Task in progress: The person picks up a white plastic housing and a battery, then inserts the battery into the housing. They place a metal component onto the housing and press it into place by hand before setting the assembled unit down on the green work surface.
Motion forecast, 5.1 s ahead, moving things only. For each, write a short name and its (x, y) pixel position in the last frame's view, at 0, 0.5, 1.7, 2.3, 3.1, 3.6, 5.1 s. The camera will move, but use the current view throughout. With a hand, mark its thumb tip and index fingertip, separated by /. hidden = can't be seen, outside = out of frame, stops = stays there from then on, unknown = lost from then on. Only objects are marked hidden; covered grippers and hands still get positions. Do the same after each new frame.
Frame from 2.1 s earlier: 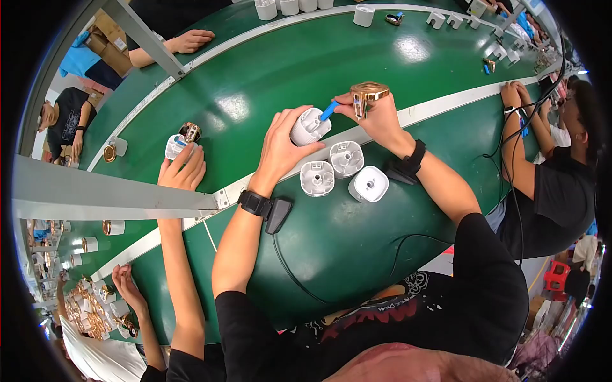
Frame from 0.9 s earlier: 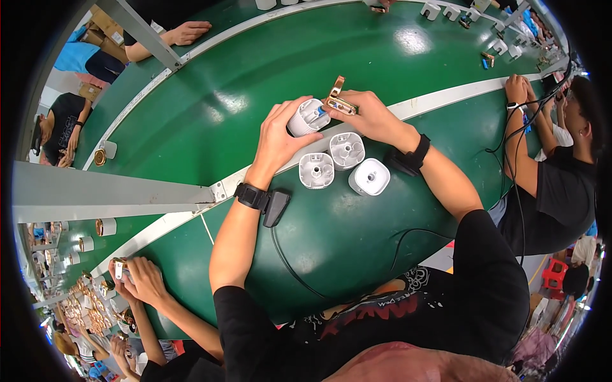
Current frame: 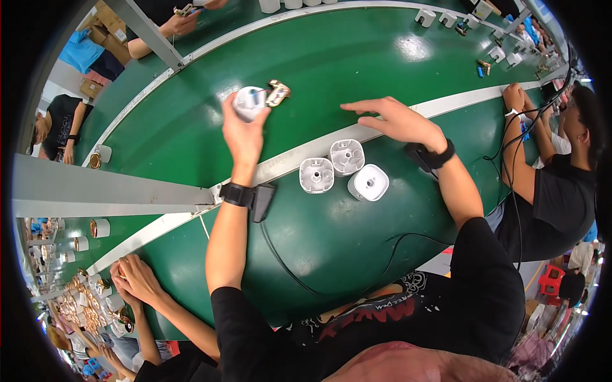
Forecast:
white plastic housing: (250, 103) (233, 108) (147, 177) stops
gold metal component with blue battery: (276, 94) (251, 87) (147, 166) stops
white plastic housing: (347, 157) (345, 136) (320, 129) (320, 127) (317, 129) (324, 130) (312, 135)
gold metal component with blue battery: (484, 68) (484, 68) (484, 68) (484, 68) (484, 68) (452, 78) (295, 135)
left hand: (270, 111)/(243, 94) (241, 103)/(206, 93) (323, 149)/(318, 112) (320, 147)/(314, 113) (325, 148)/(314, 111) (332, 146)/(322, 111) (327, 146)/(314, 114)
right hand: (361, 124)/(343, 104) (345, 141)/(335, 119) (394, 83)/(393, 81) (383, 89)/(382, 87) (452, 76)/(458, 70) (447, 70)/(441, 70) (332, 123)/(336, 109)

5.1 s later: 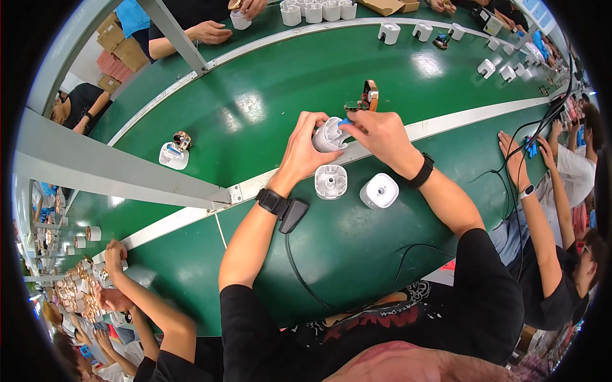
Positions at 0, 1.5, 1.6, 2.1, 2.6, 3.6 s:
white plastic housing: (330, 136) (300, 104) (286, 102) (280, 99) stops
gold metal component with blue battery: (365, 99) (315, 101) (291, 89) (291, 83) stops
left hand: (338, 151)/(328, 120) (281, 126)/(261, 106) (266, 120)/(243, 106) (244, 111)/(211, 111) (270, 119)/(260, 111) (300, 132)/(298, 129)
right hand: (345, 129)/(350, 116) (417, 98)/(416, 95) (425, 95)/(420, 93) (445, 99)/(445, 95) (385, 110)/(383, 107) (375, 122)/(372, 120)

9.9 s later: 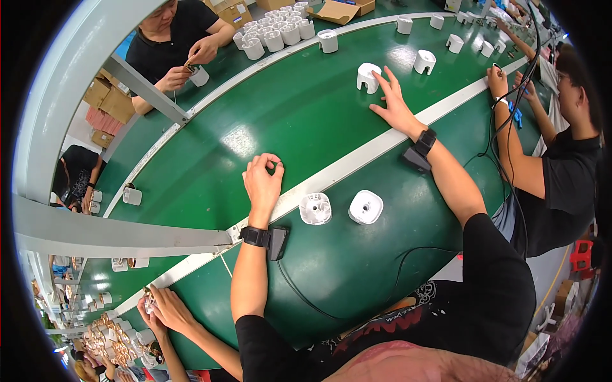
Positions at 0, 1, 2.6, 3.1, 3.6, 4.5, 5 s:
white plastic housing: (368, 77) (361, 111) (336, 186) stops
white plastic housing: (425, 62) (425, 62) (425, 62) (425, 62) (425, 62) (380, 85) (354, 126)
right hand: (374, 102)/(373, 71) (369, 117)/(366, 111) (348, 171)/(344, 172) (346, 172)/(343, 172) (360, 121)/(360, 104) (383, 99)/(387, 86) (365, 126)/(365, 119)

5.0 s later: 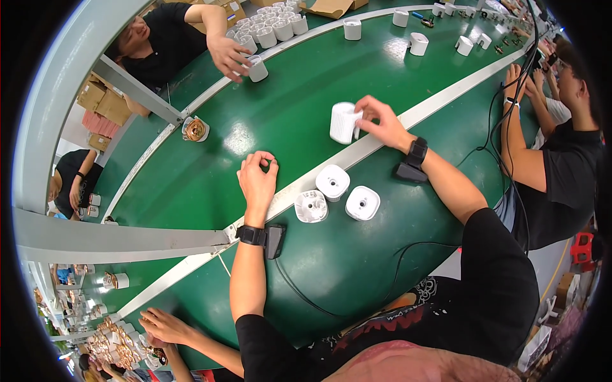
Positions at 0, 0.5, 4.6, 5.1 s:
white plastic housing: (345, 123) (350, 155) (361, 168) (361, 168)
right hand: (360, 121)/(360, 114) (356, 142)/(341, 138) (343, 139)/(339, 138) (344, 137)/(338, 137)

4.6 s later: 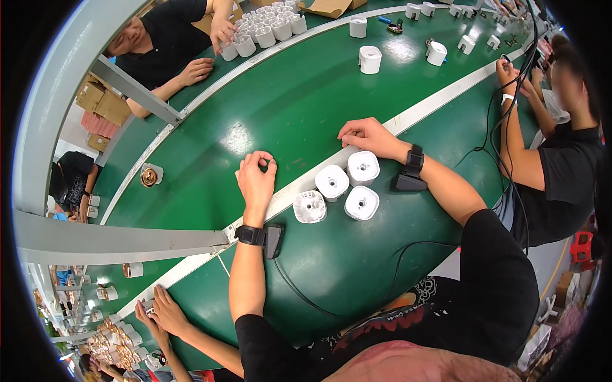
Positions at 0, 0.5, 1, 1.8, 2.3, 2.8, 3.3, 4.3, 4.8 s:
white plastic housing: (370, 59) (370, 59) (370, 59) (342, 74) (348, 85) (342, 123) (346, 131) (361, 137) (381, 152)
right hand: (344, 140)/(340, 139) (345, 137)/(339, 137) (357, 114)/(354, 97) (350, 94)/(350, 76) (356, 94)/(358, 87) (356, 118)/(355, 114) (354, 124)/(367, 128) (362, 114)/(350, 116) (361, 107)/(353, 110)

